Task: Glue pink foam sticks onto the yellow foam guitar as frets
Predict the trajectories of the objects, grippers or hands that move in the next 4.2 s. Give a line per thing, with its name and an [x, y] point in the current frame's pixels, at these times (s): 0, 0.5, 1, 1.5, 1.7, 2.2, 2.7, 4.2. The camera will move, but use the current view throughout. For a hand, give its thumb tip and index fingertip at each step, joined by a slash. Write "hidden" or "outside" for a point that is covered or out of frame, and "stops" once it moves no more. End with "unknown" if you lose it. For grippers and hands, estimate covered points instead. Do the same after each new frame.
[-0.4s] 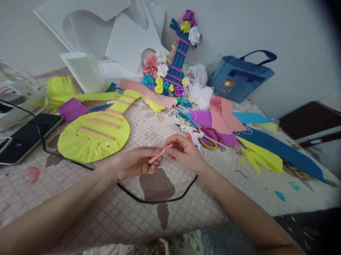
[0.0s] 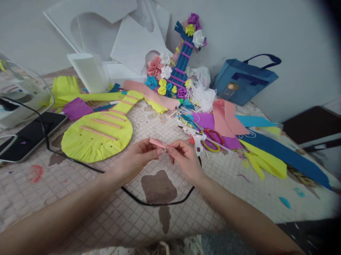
left hand: [162, 150]/[162, 148] [160, 146]/[157, 147] [161, 149]/[159, 147] [157, 143]/[154, 146] [157, 143]/[154, 146] [155, 142]/[152, 145] [159, 148]/[157, 150] [155, 141]/[150, 144]
right hand: [168, 148]/[169, 151] [164, 154]/[165, 156] [164, 152]/[166, 154] [186, 147]/[184, 147] [200, 147]/[204, 149] [196, 142]/[200, 146] [158, 143]/[160, 147] [197, 142]/[196, 149]

